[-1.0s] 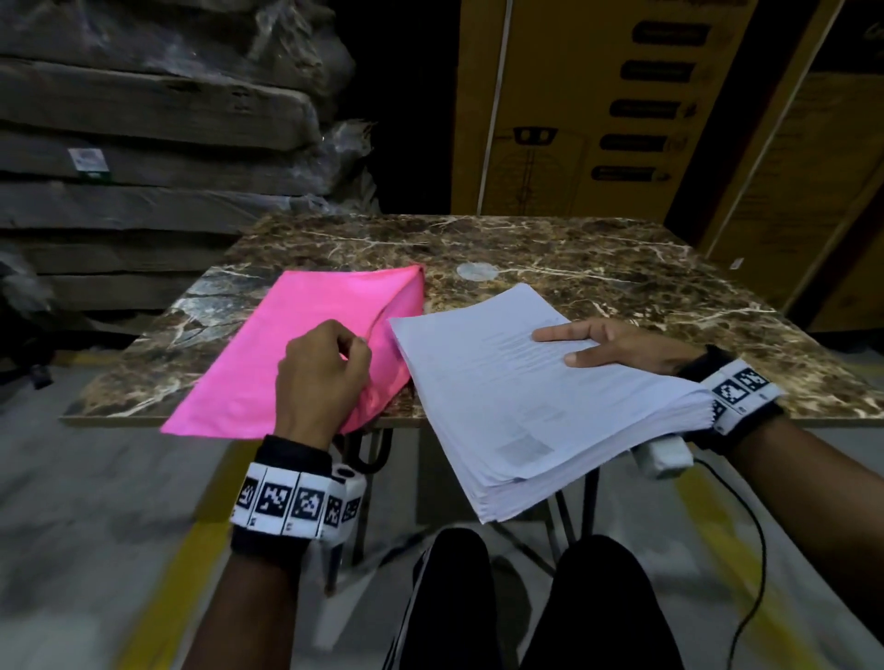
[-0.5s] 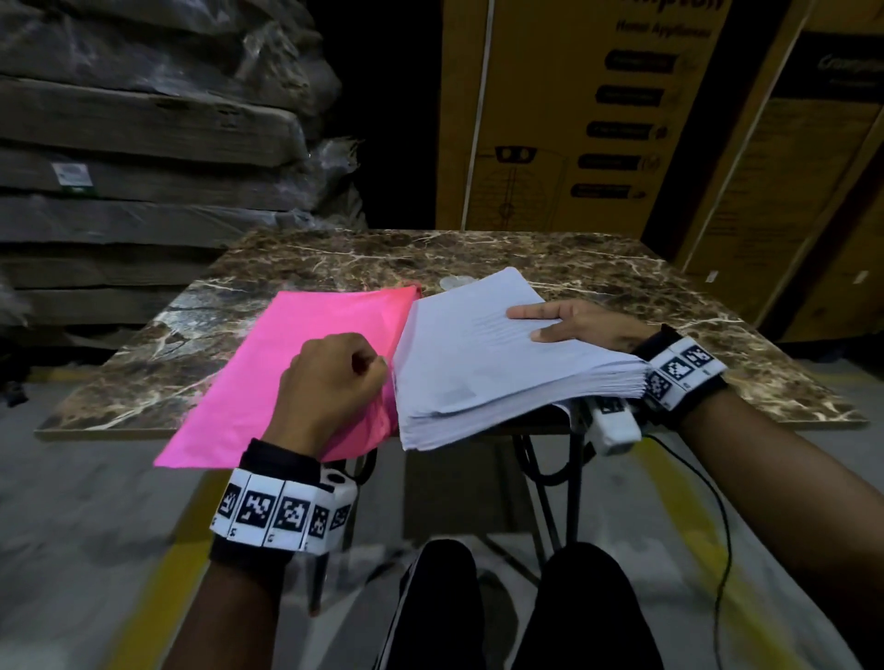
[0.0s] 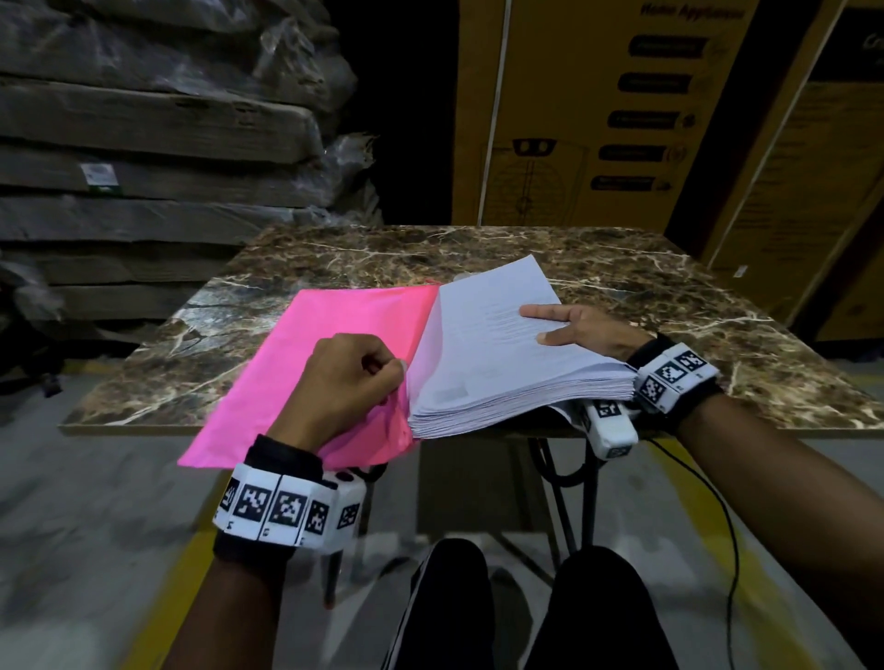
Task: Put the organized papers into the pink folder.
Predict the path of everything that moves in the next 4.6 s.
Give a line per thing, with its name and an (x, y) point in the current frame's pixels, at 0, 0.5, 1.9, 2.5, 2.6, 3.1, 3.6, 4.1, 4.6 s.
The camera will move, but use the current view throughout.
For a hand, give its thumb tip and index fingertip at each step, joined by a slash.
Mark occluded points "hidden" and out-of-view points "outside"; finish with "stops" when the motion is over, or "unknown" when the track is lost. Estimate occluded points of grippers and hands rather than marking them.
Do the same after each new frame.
stack of white papers: (500, 351) (494, 349) (458, 365) (432, 390) (429, 388) hidden hidden hidden hidden
left hand: (395, 366)/(392, 383) (406, 359)/(401, 378) (425, 368)/(424, 379) (417, 360)/(416, 369) (415, 359)/(413, 369) (426, 361)/(426, 375) (420, 298)/(404, 282) (401, 335)/(397, 286) (403, 332)/(399, 296)
right hand: (541, 343)/(523, 314) (540, 344)/(524, 314) (467, 341)/(488, 313) (427, 359)/(452, 327) (427, 357)/(448, 330) (446, 355)/(457, 315) (448, 333)/(442, 299) (445, 307)/(408, 281) (430, 294)/(408, 285)

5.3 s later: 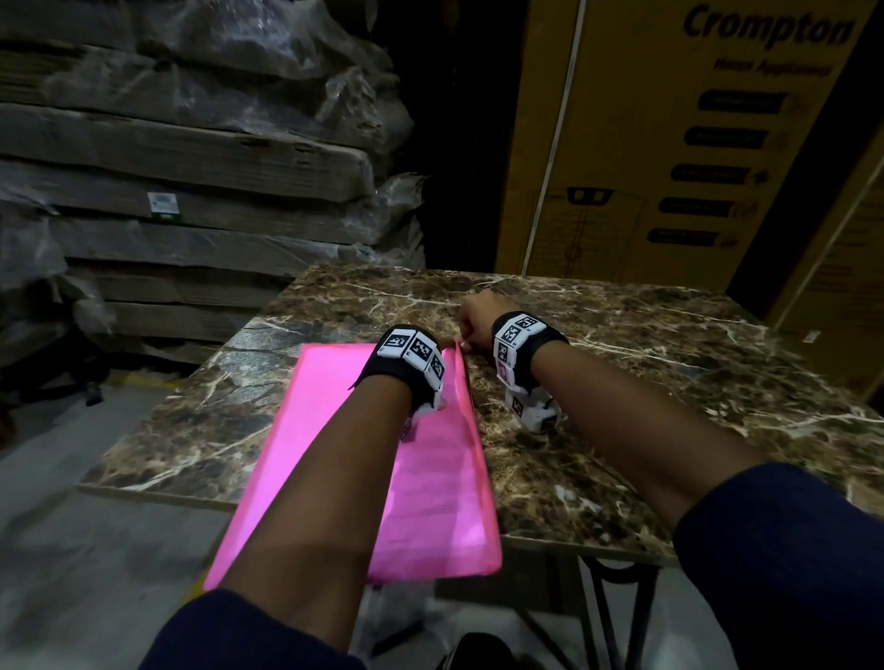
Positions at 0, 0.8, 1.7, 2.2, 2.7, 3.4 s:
pink zip folder: (370, 442) (368, 438) (373, 421) (377, 428) (375, 426) (304, 385)
left hand: (447, 389)/(460, 327) (430, 393)/(425, 371) (439, 440)/(447, 402) (471, 471)/(465, 422) (455, 480)/(445, 430) (323, 428)/(336, 395)
right hand: (475, 341)/(474, 338) (493, 420)/(487, 413) (500, 492)/(499, 481) (503, 500)/(491, 495) (488, 494)/(481, 483) (365, 447)/(377, 414)

